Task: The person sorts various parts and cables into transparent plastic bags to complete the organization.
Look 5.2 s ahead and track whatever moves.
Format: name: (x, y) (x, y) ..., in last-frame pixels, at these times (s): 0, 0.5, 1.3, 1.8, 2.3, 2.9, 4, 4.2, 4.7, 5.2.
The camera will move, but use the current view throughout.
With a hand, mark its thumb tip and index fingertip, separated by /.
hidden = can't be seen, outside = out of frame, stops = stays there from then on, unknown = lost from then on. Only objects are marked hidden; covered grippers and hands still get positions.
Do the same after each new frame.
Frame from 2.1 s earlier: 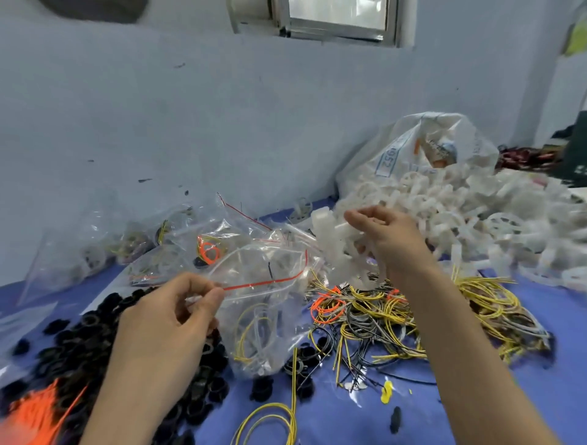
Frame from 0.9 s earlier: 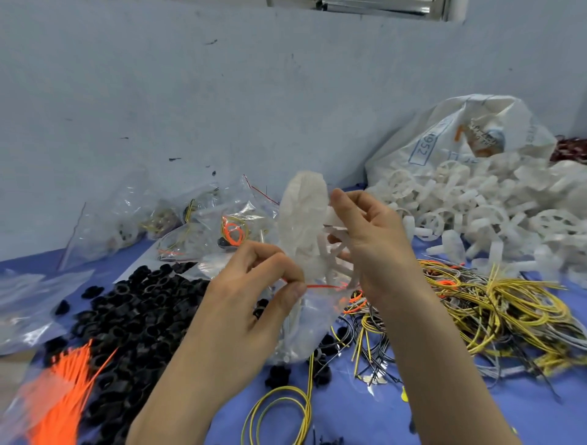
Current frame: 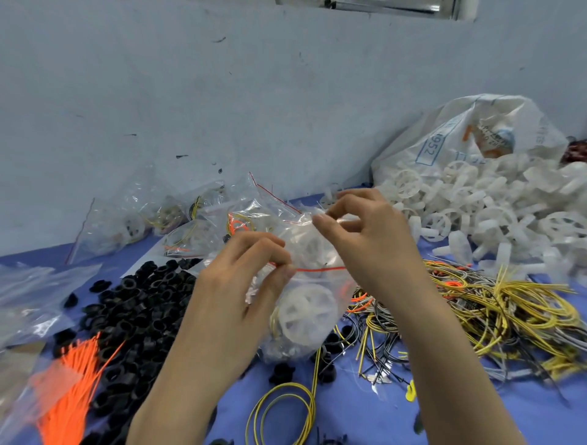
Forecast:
clear zip bag with red seal: (305, 295) (292, 299) (289, 296) (287, 300) (287, 300) (291, 311) (294, 314) (292, 314) (288, 317) (283, 314)
bunch of white plastic wheels: (307, 312) (293, 319) (289, 322) (285, 323) (285, 323) (291, 330) (290, 337) (288, 337) (284, 341) (279, 340)
left hand: (294, 261)/(290, 271) (254, 258)/(255, 267) (234, 274)/(222, 211) (247, 265)/(240, 232) (228, 270)/(227, 264) (271, 267)/(272, 268) (279, 277)/(273, 287) (278, 276)/(274, 284) (275, 283)/(270, 296) (251, 281)/(240, 297)
right hand: (310, 213)/(322, 227) (333, 259)/(338, 255) (357, 227)/(358, 227) (355, 242)/(348, 235) (342, 244)/(340, 238) (276, 271)/(274, 270) (293, 269)/(300, 267) (285, 270)/(293, 270) (285, 279)/(300, 278) (307, 270)/(349, 264)

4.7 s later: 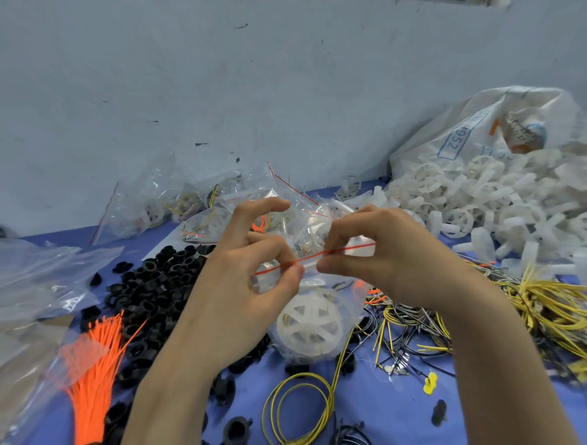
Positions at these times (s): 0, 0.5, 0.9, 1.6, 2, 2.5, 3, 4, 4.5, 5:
clear zip bag with red seal: (314, 301) (308, 298) (306, 296) (312, 306) (303, 296) (324, 271) (251, 106) hidden hidden hidden
bunch of white plastic wheels: (309, 324) (304, 323) (303, 322) (308, 330) (301, 322) (305, 274) (229, 100) hidden hidden hidden
clear zip bag with red seal: hidden hidden hidden hidden hidden (23, 402) outside (286, 266) (347, 267) (289, 270)
left hand: (302, 267)/(296, 279) (277, 264)/(266, 279) (274, 266)/(254, 283) (308, 274)/(296, 290) (250, 265)/(237, 279) (161, 295)/(158, 291) (152, 317)/(151, 306) (295, 227)/(291, 179) (267, 254)/(280, 257) (219, 213)/(223, 221)
right hand: (311, 264)/(325, 264) (333, 255)/(374, 253) (357, 236)/(406, 243) (316, 268)/(319, 261) (323, 261)/(339, 252) (330, 241)/(331, 262) (328, 135)/(309, 160) (282, 233)/(271, 227) (387, 204)/(368, 188) (363, 186)/(352, 188)

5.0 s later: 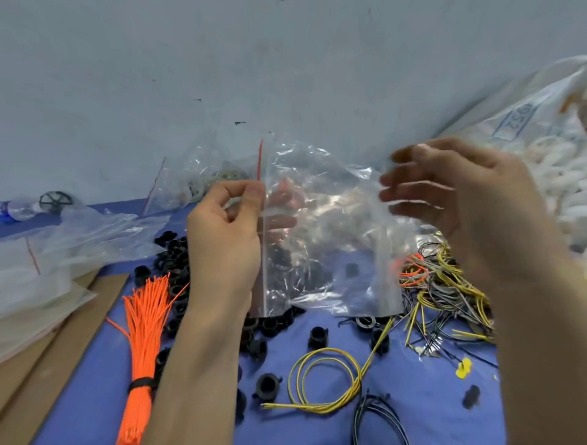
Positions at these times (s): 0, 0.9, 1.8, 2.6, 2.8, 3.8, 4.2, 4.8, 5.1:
clear zip bag with red seal: (328, 234) (330, 218) (235, 203) (214, 185) (191, 190) (307, 213) (329, 227) (329, 239) (319, 224)
black plastic bushing: (317, 338) (317, 338) (312, 330) (230, 225) hidden hidden hidden hidden hidden
small clear packet of metal parts: hidden hidden (385, 219) (385, 219) (367, 207) (440, 141) (352, 224) (328, 259) (300, 272)
left hand: (261, 181)/(265, 187) (302, 221)/(335, 210) (256, 250)/(235, 185) (214, 218)/(203, 152) (197, 220)/(186, 149) (304, 236)/(313, 194) (296, 250)/(331, 193) (288, 234)/(307, 170) (276, 218)/(270, 141)
right hand: (409, 156)/(397, 157) (378, 145)/(372, 170) (312, 330)/(304, 324) (441, 162)/(429, 149) (369, 214)/(348, 216) (411, 139)/(405, 140) (333, 167)/(337, 206) (410, 177)/(380, 173) (392, 280)/(380, 281)

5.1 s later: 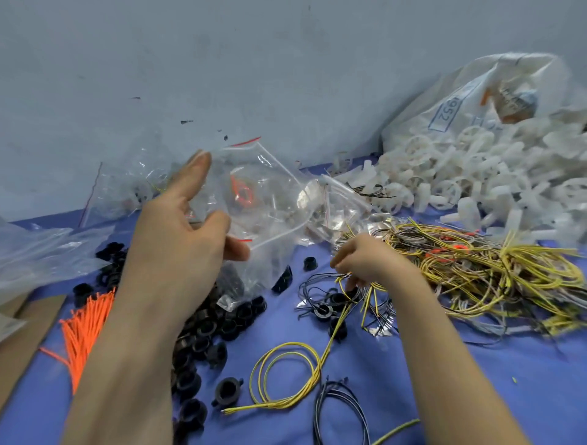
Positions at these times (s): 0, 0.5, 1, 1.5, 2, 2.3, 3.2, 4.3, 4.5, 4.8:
clear zip bag with red seal: (257, 220) (250, 230) (237, 232) (273, 250) (299, 284) (327, 333) stops
small clear packet of metal parts: (246, 271) (242, 281) (237, 284) (259, 283) (257, 299) (271, 310) stops
bundle of black wires: (323, 292) (318, 289) (323, 210) (330, 259) (285, 178) (266, 174) (275, 206) (279, 235) (230, 240) (234, 237)
left hand: (216, 217)/(205, 138) (221, 209)/(201, 142) (221, 212)/(187, 161) (259, 163)/(287, 194) (253, 198)/(256, 229) (186, 172)/(165, 222) (259, 198)/(285, 201) (264, 241)/(267, 220) (219, 233)/(233, 205) (218, 233)/(236, 206)
right hand: (346, 268)/(335, 271) (329, 271)/(321, 269) (354, 192)/(354, 184) (324, 215)/(317, 210) (318, 180)/(310, 172) (317, 143)/(305, 152) (307, 190)/(278, 195) (302, 166)/(334, 193) (389, 142)/(409, 172) (406, 219)/(407, 233)

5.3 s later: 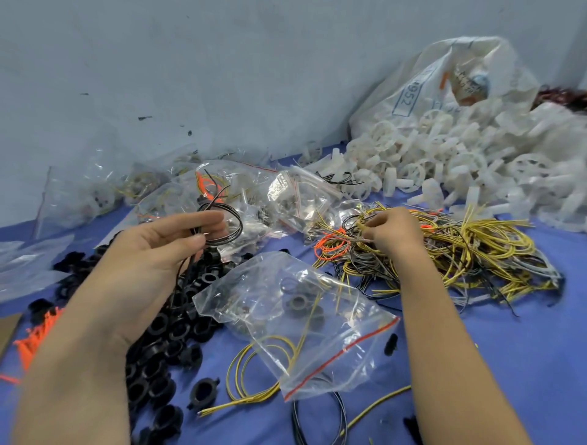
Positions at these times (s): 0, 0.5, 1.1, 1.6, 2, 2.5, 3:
bundle of black wires: (218, 224) (241, 229) (238, 227) (235, 225) (237, 228) (234, 220) (230, 237)
coil of yellow wires: (371, 229) (315, 228) (229, 250) (228, 247) (233, 248) (233, 240) (225, 256)
coil of orange wire: (331, 246) (331, 246) (331, 246) (331, 246) (329, 247) (287, 185) hidden
left hand: (207, 240)/(227, 217) (223, 217)/(235, 193) (219, 210)/(232, 194) (211, 205)/(224, 187) (220, 207)/(232, 185) (219, 215)/(221, 189) (223, 225)/(234, 209)
right hand: (360, 229)/(363, 226) (321, 183)/(313, 196) (351, 182)/(346, 184) (331, 220)/(316, 221) (332, 227)/(325, 228) (304, 171)/(290, 162) (280, 154)/(254, 141)

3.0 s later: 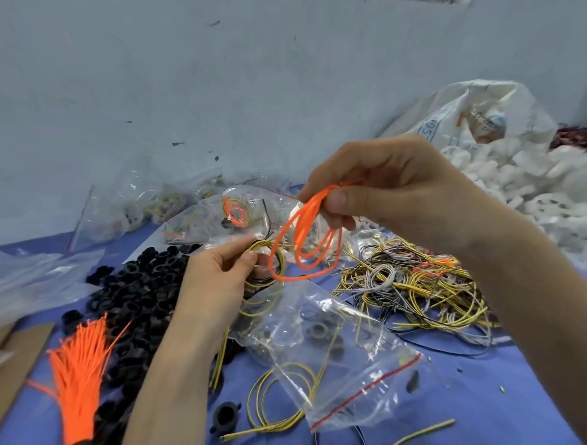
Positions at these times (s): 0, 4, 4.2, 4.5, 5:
clear zip bag with red seal: (328, 356) (299, 292) (300, 295) (303, 308) (318, 295)
small clear packet of metal parts: hidden (262, 339) (262, 342) (270, 353) (275, 352)
bundle of black wires: (261, 264) (315, 291) (323, 294) hidden hidden
coil of yellow wires: (257, 283) (281, 315) (282, 323) (288, 329) (291, 332)
coil of orange wire: (307, 237) (296, 296) (293, 306) (296, 313) (292, 321)
bunch of white plastic wheels: hidden hidden (373, 234) (346, 252) (315, 307)
left hand: (256, 252)/(266, 238) (267, 223)/(272, 231) (276, 224)/(285, 234) (295, 229)/(305, 243) (297, 230)/(305, 240)

